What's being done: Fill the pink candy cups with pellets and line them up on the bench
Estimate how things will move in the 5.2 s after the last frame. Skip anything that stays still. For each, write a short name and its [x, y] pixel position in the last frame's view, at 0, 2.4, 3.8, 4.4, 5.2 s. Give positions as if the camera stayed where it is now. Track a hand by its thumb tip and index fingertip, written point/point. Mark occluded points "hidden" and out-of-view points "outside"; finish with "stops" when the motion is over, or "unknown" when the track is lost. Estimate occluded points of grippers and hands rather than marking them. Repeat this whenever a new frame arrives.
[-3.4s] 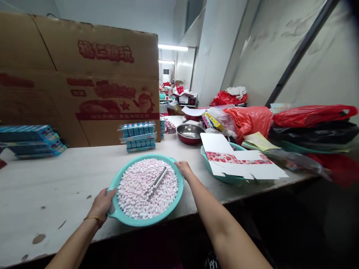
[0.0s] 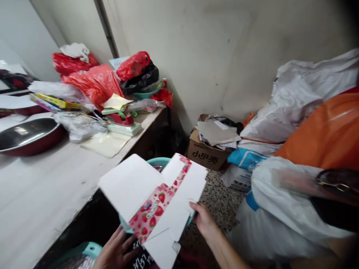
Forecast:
second teal basin of pellets: [159, 191] hidden [118, 248] stops
left hand: [127, 228]/[131, 218] outside outside outside outside

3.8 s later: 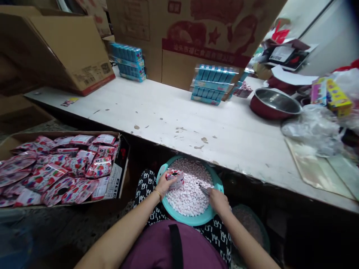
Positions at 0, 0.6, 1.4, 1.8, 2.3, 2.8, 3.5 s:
narrow metal scoop: hidden [195, 183] [198, 185] [199, 187] [201, 183] [199, 183] [203, 189]
pink candy cup: [174, 178] [173, 177] [180, 179] [184, 179] [172, 178] [176, 179] [170, 180]
left hand: [179, 177]/[175, 170] [180, 183]/[176, 173] [185, 184]/[186, 175] [189, 183]/[184, 174] [178, 183]/[176, 173] [181, 185]/[183, 176] [168, 185]/[177, 177]

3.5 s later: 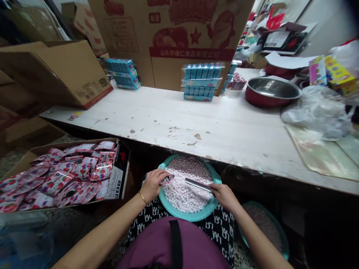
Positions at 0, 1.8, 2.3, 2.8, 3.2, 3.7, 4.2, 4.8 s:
narrow metal scoop: [198, 185] [193, 181] [196, 181] [190, 178] [195, 186] [196, 182] [191, 178] [172, 160]
pink candy cup: [167, 179] [183, 126] stops
pink candy cup: hidden [142, 171] [172, 174] [178, 176] [172, 174] [171, 175] [178, 177] [175, 171]
left hand: [162, 182]/[170, 175] [140, 171]/[138, 165] [170, 171]/[172, 170] [174, 174]/[176, 172] [169, 171]/[170, 170] [167, 172]/[169, 170] [173, 176]/[175, 173] [172, 170]/[171, 168]
right hand: [212, 188]/[207, 189] [197, 184]/[191, 180] [206, 184]/[202, 185] [207, 182]/[204, 184] [204, 189]/[200, 187] [207, 185]/[202, 184] [208, 179]/[204, 180] [174, 167]/[180, 165]

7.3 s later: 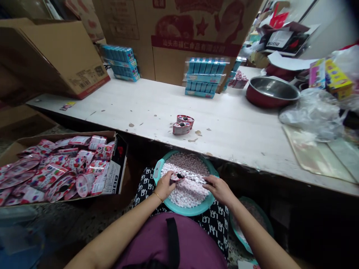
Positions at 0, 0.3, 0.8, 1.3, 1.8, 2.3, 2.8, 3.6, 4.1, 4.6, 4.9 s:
narrow metal scoop: [196, 179] [193, 176] [194, 175] [191, 181] [194, 177] [188, 176] [196, 184] [203, 186] [197, 184] [193, 181] [192, 176]
pink candy cup: [176, 178] [178, 177] [178, 174] [176, 169] [175, 173] [177, 176] [171, 173] [185, 132] [189, 123] stops
left hand: [174, 183]/[176, 174] [181, 181]/[181, 172] [176, 178]/[179, 171] [177, 172]/[173, 166] [174, 176]/[175, 169] [176, 179]/[179, 172] [172, 178]/[170, 170] [186, 139]/[188, 117] [146, 131]/[140, 123] unknown
right hand: [205, 184]/[203, 180] [203, 181]/[203, 181] [210, 180]/[208, 180] [190, 182]/[189, 179] [205, 183]/[200, 177] [199, 182]/[197, 179] [204, 188]/[202, 186] [211, 192]/[207, 188] unknown

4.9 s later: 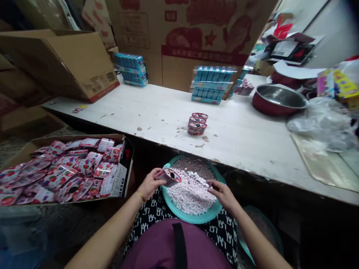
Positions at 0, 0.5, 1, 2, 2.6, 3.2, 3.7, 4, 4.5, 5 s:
narrow metal scoop: [199, 182] [200, 181] [205, 189] [198, 181] [220, 185] [210, 194] [198, 190] [201, 188] [207, 188] [205, 180]
pink candy cup: [169, 177] [185, 179] [180, 176] [182, 181] [188, 166] [197, 133] stops
pink candy cup: hidden hidden hidden hidden hidden hidden [104, 174] [105, 175] [154, 174] [182, 177]
left hand: [165, 181]/[163, 171] [186, 186]/[187, 175] [180, 180]/[179, 172] [185, 184]/[185, 176] [187, 170]/[185, 162] [164, 137]/[161, 130] [112, 184]/[112, 176] [109, 188]/[105, 178] [150, 168]/[157, 170] [180, 175]/[181, 170]
right hand: [208, 188]/[205, 183] [214, 184]/[211, 184] [214, 192]/[212, 189] [211, 186]/[209, 185] [231, 193]/[227, 187] [223, 201]/[218, 197] [198, 190]/[197, 186] [199, 190]/[199, 186] [208, 191]/[205, 185] [217, 186]/[213, 180]

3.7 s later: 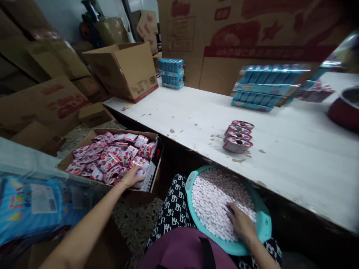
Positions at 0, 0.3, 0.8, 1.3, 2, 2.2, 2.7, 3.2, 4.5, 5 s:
narrow metal scoop: [230, 209] [235, 209] [245, 213] [246, 204] [240, 202] [238, 202] [231, 209] [242, 208] [261, 210] [263, 217]
pink candy cup: [140, 166] [140, 166] [182, 176] [208, 187] [213, 188] [213, 190] [201, 184] [202, 181] [209, 185] [232, 148]
left hand: [145, 177]/[145, 169] [143, 179]/[140, 170] [182, 172]/[189, 176] [213, 187]/[213, 182] [215, 196]/[224, 188] [216, 198]/[226, 192] [212, 192]/[210, 182] [209, 191]/[210, 181] [219, 197]/[218, 185] [241, 159]/[236, 144]
right hand: [230, 210]/[228, 204] [232, 210]/[231, 205] [246, 216]/[242, 207] [265, 218]/[258, 208] [258, 215]/[252, 207] [254, 216]/[251, 214] [239, 215]/[236, 209] [251, 217]/[247, 208] [284, 228]/[277, 218] [281, 234]/[273, 223]

